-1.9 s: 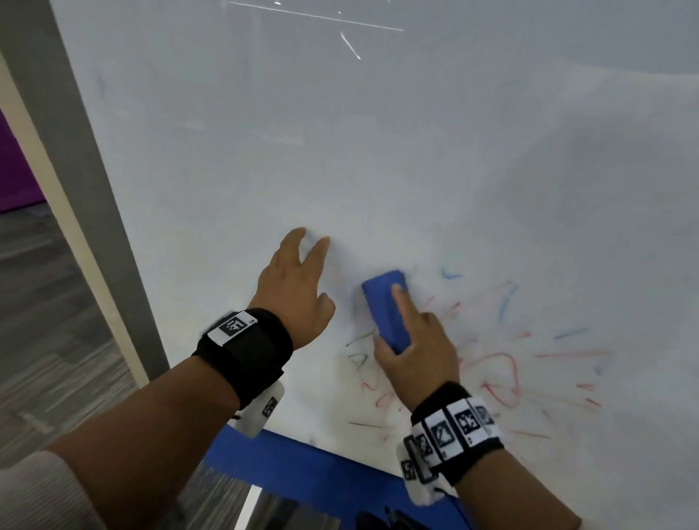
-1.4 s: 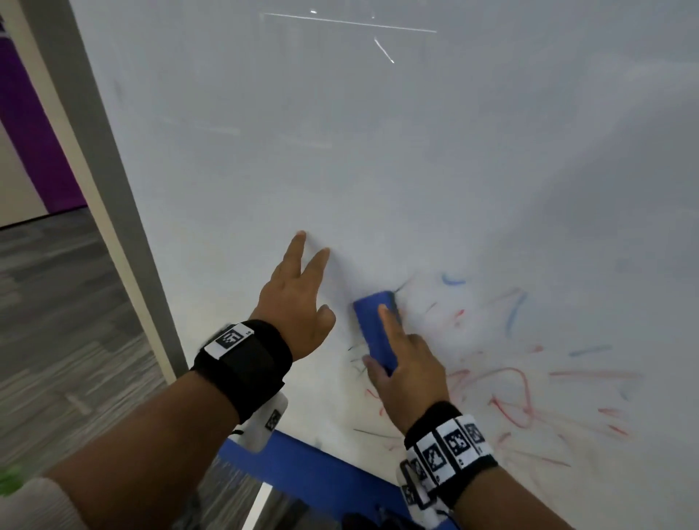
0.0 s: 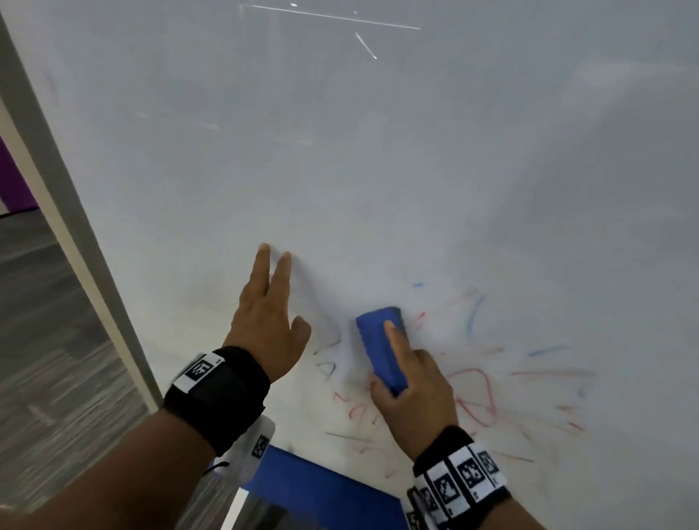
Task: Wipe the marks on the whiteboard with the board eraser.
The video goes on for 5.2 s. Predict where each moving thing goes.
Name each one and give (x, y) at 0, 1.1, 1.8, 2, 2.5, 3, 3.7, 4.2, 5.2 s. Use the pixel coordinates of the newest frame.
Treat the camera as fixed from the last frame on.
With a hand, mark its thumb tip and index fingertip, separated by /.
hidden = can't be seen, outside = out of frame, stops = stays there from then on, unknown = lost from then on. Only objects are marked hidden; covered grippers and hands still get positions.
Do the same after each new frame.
blue board eraser: (383, 348) (337, 364) (317, 388) (320, 376) (326, 377) (342, 403) (341, 449) (338, 462) (367, 464)
left hand: (299, 319)/(284, 256) (266, 342)/(286, 286) (266, 344)/(285, 289) (266, 346)/(285, 290) (265, 360)/(283, 304) (278, 383)/(289, 326) (282, 402)/(292, 350) (263, 395)/(281, 352) (285, 419)/(291, 376)
right hand: (370, 376)/(392, 315) (329, 392)/(345, 340) (312, 419)/(317, 367) (314, 405)/(324, 352) (319, 408)/(328, 352) (337, 431)/(346, 379) (340, 479)/(335, 427) (339, 491)/(328, 446) (365, 507)/(362, 440)

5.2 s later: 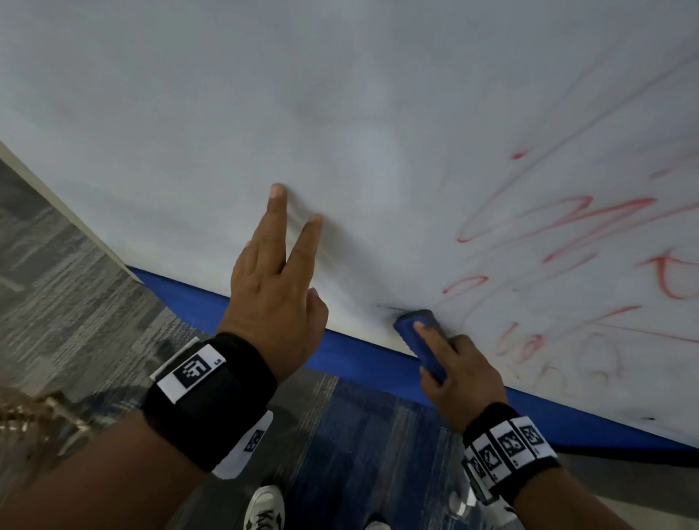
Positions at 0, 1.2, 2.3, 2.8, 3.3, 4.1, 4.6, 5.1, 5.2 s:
blue board eraser: (423, 341) (422, 347) (459, 337) (489, 284) (562, 186) (657, 195) outside outside outside
left hand: (307, 290)/(310, 222) (356, 331)/(358, 264) (382, 329)/(389, 247) (393, 288)/(401, 180) (404, 245)/(428, 116) (592, 144)/(601, 35) (685, 144)/outside outside outside
right hand: (417, 387)/(419, 313) (424, 380)/(422, 324) (449, 371)/(463, 307) (462, 329)/(515, 234) (530, 248)/(615, 91) (576, 249)/outside outside outside outside

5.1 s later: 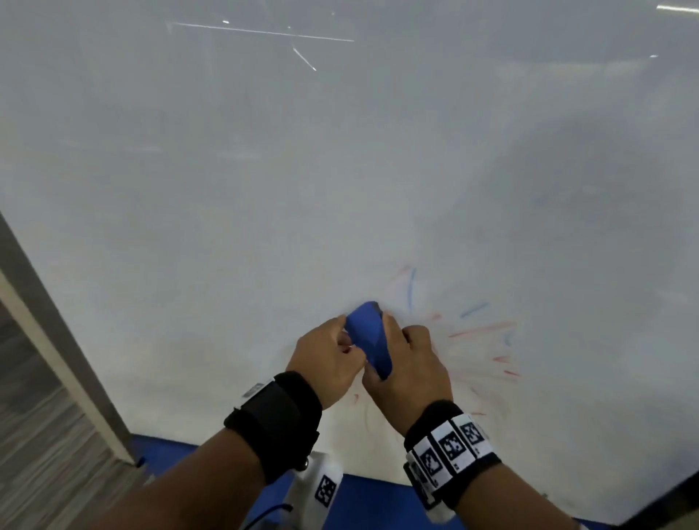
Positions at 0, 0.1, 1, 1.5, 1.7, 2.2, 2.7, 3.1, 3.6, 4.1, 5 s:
blue board eraser: (369, 337) (379, 305) (428, 300) (443, 276) (423, 336) (436, 362) (446, 375) (462, 374) (487, 390) (506, 398) (392, 387)
left hand: (356, 349)/(361, 331) (363, 325)/(367, 294) (324, 289)/(335, 219) (351, 271)/(369, 198) (378, 263)/(408, 192) (405, 216)/(424, 135) (384, 233)/(409, 153) (391, 242)/(411, 160) (409, 254)/(414, 176) (407, 256)/(414, 178) (336, 270)/(356, 203)
right hand: (367, 363)/(387, 310) (372, 331)/(399, 274) (416, 337)/(431, 275) (431, 314)/(446, 254) (415, 385)/(418, 311) (430, 405)/(431, 337) (437, 418)/(447, 347) (450, 415)/(462, 347) (481, 429)/(481, 363) (502, 446)/(503, 369) (395, 428)/(387, 364)

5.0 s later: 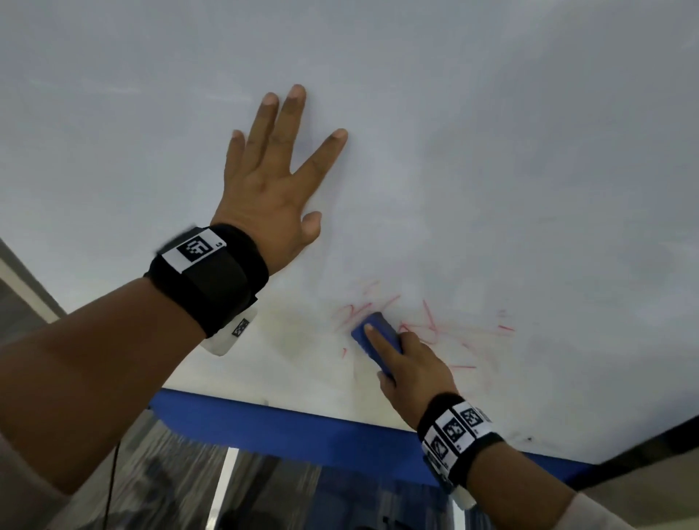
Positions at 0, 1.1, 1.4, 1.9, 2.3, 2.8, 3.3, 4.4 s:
blue board eraser: (378, 342) (361, 300) (356, 372) (359, 381) (373, 396) (377, 389) (387, 358) (447, 300)
left hand: (312, 217)/(331, 133) (283, 250)/(296, 180) (282, 251)/(295, 183) (286, 253)/(295, 186) (296, 255)/(294, 191) (303, 257)/(295, 193) (305, 262)/(297, 195) (338, 269)/(299, 197)
right hand: (381, 382)/(372, 319) (350, 331)/(360, 279) (360, 400)/(347, 352) (374, 426)/(351, 368) (384, 428)/(360, 382) (382, 414)/(369, 367) (388, 389)/(382, 334) (438, 333)/(454, 279)

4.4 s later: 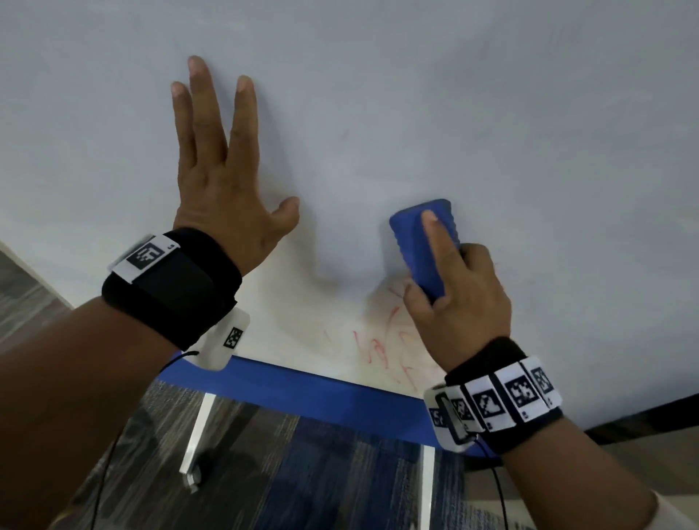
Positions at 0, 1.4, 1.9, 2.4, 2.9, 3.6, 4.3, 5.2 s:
blue board eraser: (427, 245) (501, 276) (514, 291) (525, 314) (504, 330) (466, 383) (434, 317) (407, 327)
left hand: (294, 197)/(237, 90) (353, 252)/(393, 180) (376, 256)/(409, 186) (385, 267)/(413, 193) (392, 265)/(409, 194) (370, 273)/(389, 216) (334, 282)/(355, 233) (326, 282)/(347, 235)
right hand: (412, 285)/(436, 217) (481, 312)/(515, 246) (494, 324)/(527, 259) (503, 348)/(535, 281) (485, 363)/(508, 302) (457, 423)/(463, 360) (419, 343)/(443, 298) (389, 349)/(412, 305)

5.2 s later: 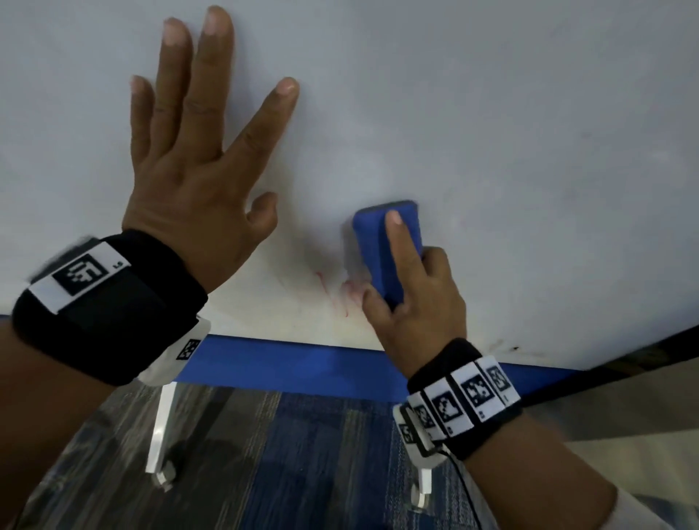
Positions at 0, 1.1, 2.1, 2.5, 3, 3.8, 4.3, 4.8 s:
blue board eraser: (389, 250) (323, 325) (294, 295) (339, 334) (353, 326) (374, 352) (385, 354) (401, 353)
left hand: (257, 189)/(272, 85) (199, 223)/(217, 141) (191, 238)/(213, 164) (213, 267)/(223, 202) (255, 312)/(267, 252) (277, 326)/(287, 266) (293, 328)/(297, 269) (323, 336)/(346, 280)
right hand: (367, 287)/(394, 214) (321, 355)/(315, 300) (290, 324)/(293, 269) (342, 365)/(329, 312) (352, 354)/(350, 304) (375, 386)/(364, 333) (388, 386)/(380, 334) (405, 387)/(396, 335)

